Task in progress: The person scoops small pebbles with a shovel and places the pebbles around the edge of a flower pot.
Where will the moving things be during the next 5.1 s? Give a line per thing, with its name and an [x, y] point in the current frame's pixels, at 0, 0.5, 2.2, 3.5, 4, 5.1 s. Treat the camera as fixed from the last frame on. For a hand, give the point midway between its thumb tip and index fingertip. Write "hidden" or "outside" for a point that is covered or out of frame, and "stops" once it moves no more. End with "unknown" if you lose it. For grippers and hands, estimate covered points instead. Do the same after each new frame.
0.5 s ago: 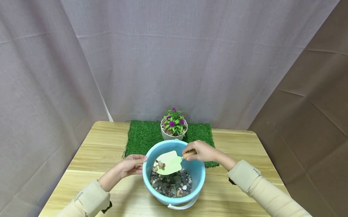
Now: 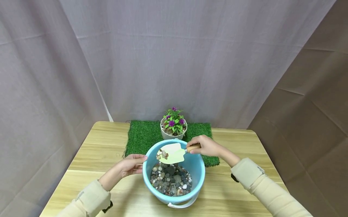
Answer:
light green shovel with wooden handle: [173, 153] [178, 145] [202, 136] [179, 134] [175, 132] [175, 132]
scoop of small pebbles: [162, 155] [167, 145] [194, 133] [171, 133] hidden hidden
right hand: [193, 149] [198, 143] [219, 138] [195, 136] [190, 135] [191, 134]

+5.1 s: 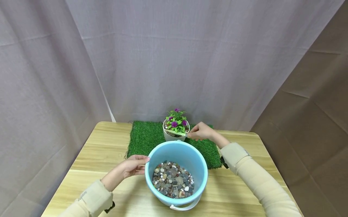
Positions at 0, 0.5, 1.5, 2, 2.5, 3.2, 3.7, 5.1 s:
light green shovel with wooden handle: [177, 133] [176, 143] [182, 176] [176, 179] [171, 182] [170, 178] [169, 171] [194, 134]
scoop of small pebbles: hidden hidden hidden hidden [165, 189] [160, 184] [157, 177] [183, 132]
right hand: [194, 135] [196, 143] [199, 166] unknown

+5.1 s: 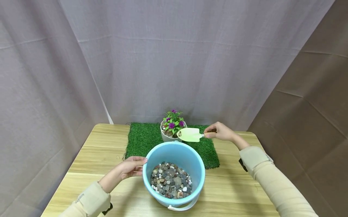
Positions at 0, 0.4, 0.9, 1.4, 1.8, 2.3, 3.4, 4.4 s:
light green shovel with wooden handle: [191, 135] [199, 127] [195, 123] [193, 120] [193, 120] [194, 121] [206, 142] [204, 154]
scoop of small pebbles: [180, 133] [188, 125] [185, 120] hidden hidden hidden hidden hidden
left hand: [156, 161] [156, 161] [155, 160] [155, 161] [156, 161] [155, 161] [138, 161] [136, 159]
right hand: [209, 135] [215, 128] [209, 125] [209, 124] [208, 123] [210, 125] [217, 149] [212, 163]

